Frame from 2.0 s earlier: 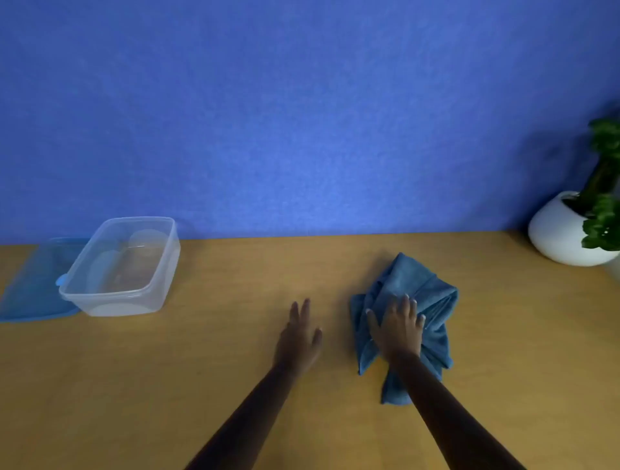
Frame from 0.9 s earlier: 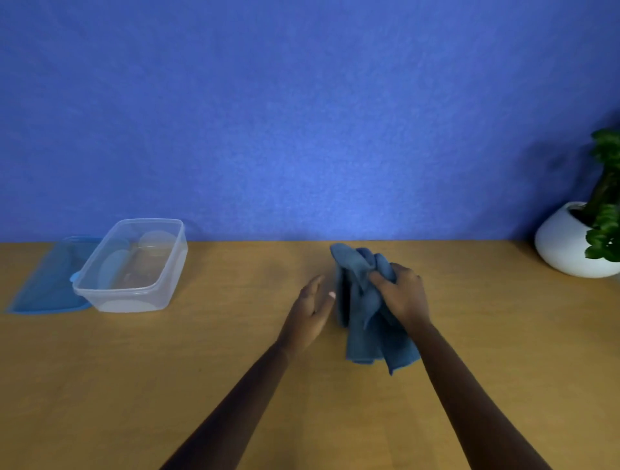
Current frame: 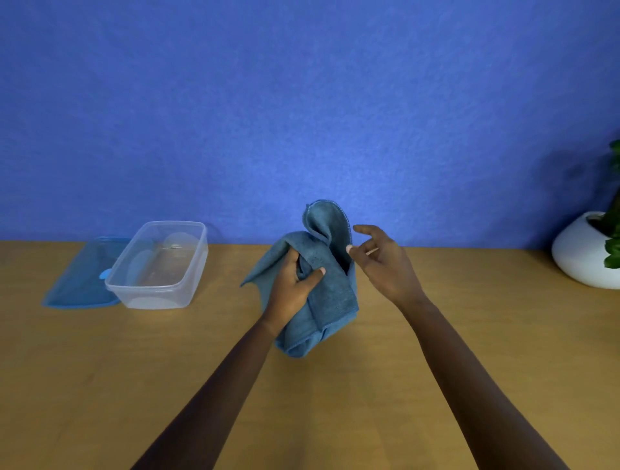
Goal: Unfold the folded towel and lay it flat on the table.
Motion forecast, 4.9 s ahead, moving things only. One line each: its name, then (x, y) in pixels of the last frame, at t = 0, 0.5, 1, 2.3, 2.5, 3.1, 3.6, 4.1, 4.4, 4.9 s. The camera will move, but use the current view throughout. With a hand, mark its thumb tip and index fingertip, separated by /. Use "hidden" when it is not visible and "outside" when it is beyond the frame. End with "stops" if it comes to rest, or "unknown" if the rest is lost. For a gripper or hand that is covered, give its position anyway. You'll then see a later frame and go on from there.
blue towel: (315, 281) (309, 283) (318, 282) (346, 260) (341, 263) (318, 298) (335, 287) (366, 283) (399, 269) (346, 295)
left hand: (325, 266)/(318, 244) (318, 266)/(316, 240) (276, 233)/(297, 239) (251, 232)/(245, 243) (235, 200)/(231, 211) (346, 194)/(340, 193) (321, 209)/(303, 222) (324, 247)/(319, 245) (281, 264)/(271, 272) (321, 215)/(300, 238)
right hand: (349, 243)/(352, 225) (330, 233)/(347, 190) (343, 189)/(346, 197) (468, 136)/(475, 167) (481, 154)/(477, 176) (320, 219)/(335, 220) (359, 180)/(367, 176) (422, 98)/(454, 139) (531, 46)/(511, 88) (383, 168)/(386, 185)

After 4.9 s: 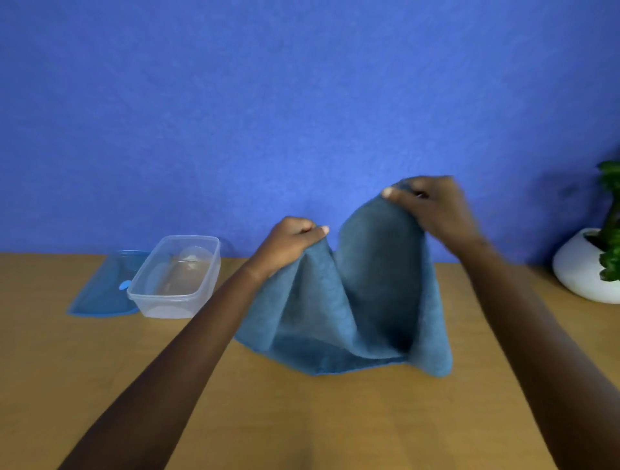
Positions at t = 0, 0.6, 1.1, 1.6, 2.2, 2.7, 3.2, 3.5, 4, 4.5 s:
blue towel: (354, 300) (338, 311) (355, 310) (355, 324) (347, 330) (348, 329) (347, 333) (348, 316) (368, 285) (379, 254)
left hand: (331, 228)/(312, 249) (355, 214)/(341, 214) (325, 222)/(326, 237) (332, 232)/(335, 241) (324, 241)/(328, 242) (326, 246)/(328, 246) (329, 240)/(331, 241) (316, 220)/(306, 224) (320, 254)/(299, 241) (278, 227)/(279, 219)
right hand: (386, 187)/(389, 202) (352, 211)/(366, 231) (366, 204)/(373, 202) (336, 215)/(350, 230) (340, 234)/(331, 236) (341, 236)/(333, 232) (322, 262)/(323, 236) (349, 228)/(348, 232) (420, 143)/(422, 148) (483, 150)/(476, 155)

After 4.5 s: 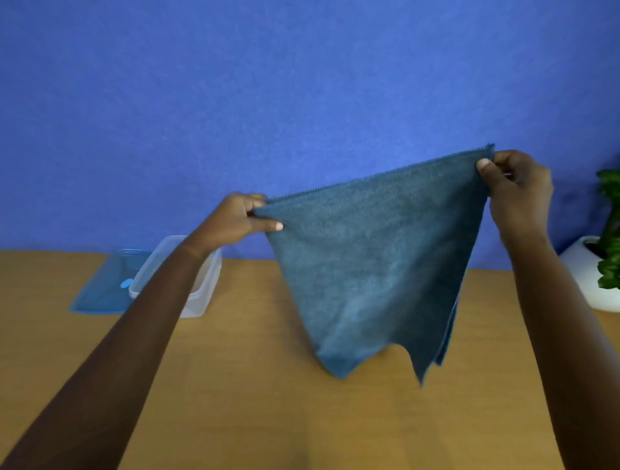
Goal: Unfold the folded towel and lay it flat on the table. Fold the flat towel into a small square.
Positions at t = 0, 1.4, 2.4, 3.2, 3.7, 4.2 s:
blue towel: (378, 257) (337, 219) (317, 359) (310, 361) stops
left hand: (279, 229)/(280, 221) (250, 158)/(255, 152) (249, 308)/(244, 307) (246, 307)/(243, 311) (297, 336)/(294, 338) (280, 362)/(277, 345)
right hand: (481, 156)/(474, 161) (440, 169)/(441, 177) (386, 316)/(391, 321) (371, 319)/(374, 320) (305, 342)/(307, 347) (322, 344)/(328, 337)

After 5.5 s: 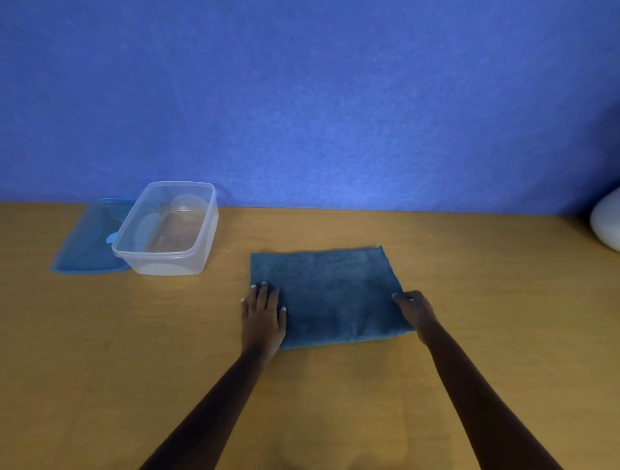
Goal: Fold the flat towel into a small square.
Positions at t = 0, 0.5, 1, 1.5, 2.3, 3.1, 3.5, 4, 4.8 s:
blue towel: (329, 298) (323, 295) (317, 297) (327, 299) (291, 295) (279, 298) stops
left hand: (284, 305)/(274, 290) (346, 345)/(337, 326) (311, 302)/(313, 292) (278, 301)/(271, 304) (253, 259)/(286, 266) (261, 260)/(258, 265) (263, 265)/(254, 254) (272, 282)/(267, 271) (260, 288)/(240, 273)
right hand: (395, 296)/(399, 301) (382, 296)/(382, 294) (355, 291)/(376, 277) (386, 308)/(390, 313) (275, 307)/(278, 294) (255, 350)/(243, 348) (255, 357)/(247, 349) (283, 295)/(294, 268) (309, 292)/(323, 275)

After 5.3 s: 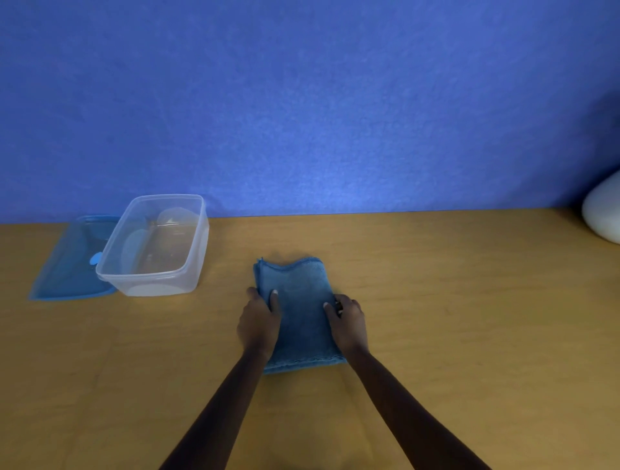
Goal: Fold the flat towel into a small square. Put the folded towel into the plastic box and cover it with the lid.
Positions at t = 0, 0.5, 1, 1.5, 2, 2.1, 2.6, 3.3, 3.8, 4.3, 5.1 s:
blue towel: (300, 314) (378, 294) (405, 302) stops
clear plastic box: (156, 245) (156, 245) (156, 245) (156, 245) (156, 245) (156, 245) (160, 244) (279, 237) (315, 262) stops
left hand: (272, 289)/(260, 296) (353, 273)/(340, 273) (377, 295)/(351, 275) (324, 277)/(314, 263) (183, 247)/(172, 234) (152, 250)/(135, 234) (109, 269)/(126, 271) (236, 262)/(242, 265) (274, 288)/(276, 283) (327, 288)/(311, 260) (387, 309)/(366, 286)
right hand: (328, 302)/(334, 293) (410, 288)/(413, 280) (437, 301)/(440, 294) (393, 284)/(398, 269) (249, 270)/(257, 251) (227, 267)/(239, 250) (184, 265)/(190, 263) (309, 263)/(302, 261) (353, 288)/(344, 291) (393, 283)/(394, 274) (433, 308)/(441, 305)

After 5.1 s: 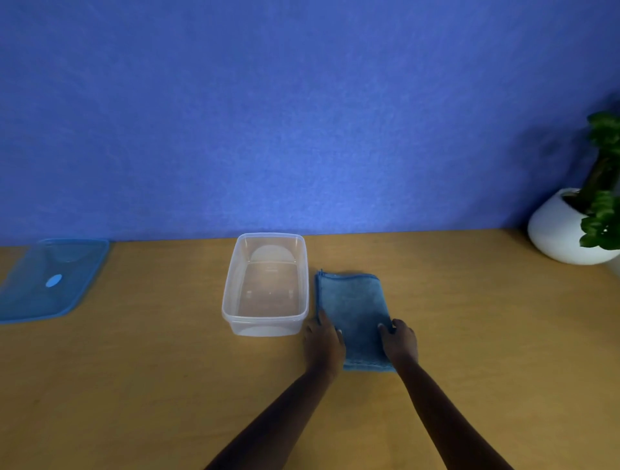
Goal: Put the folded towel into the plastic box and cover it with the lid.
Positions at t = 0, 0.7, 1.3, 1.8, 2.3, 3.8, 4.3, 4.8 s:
blue towel: (355, 320) (340, 265) (272, 275) (268, 273) (268, 274) stops
left hand: (336, 327)/(318, 304) (317, 258)/(302, 233) (245, 268)/(232, 251) (247, 268)/(237, 251) (267, 280)/(263, 256) (264, 299)/(256, 269) (262, 293)/(254, 267) (223, 266)/(227, 266)
right hand: (381, 325)/(391, 322) (369, 265)/(375, 257) (302, 272)/(312, 260) (292, 267)/(302, 252) (266, 288)/(271, 254) (262, 292)/(279, 266) (261, 289)/(278, 270) (229, 248)/(231, 246)

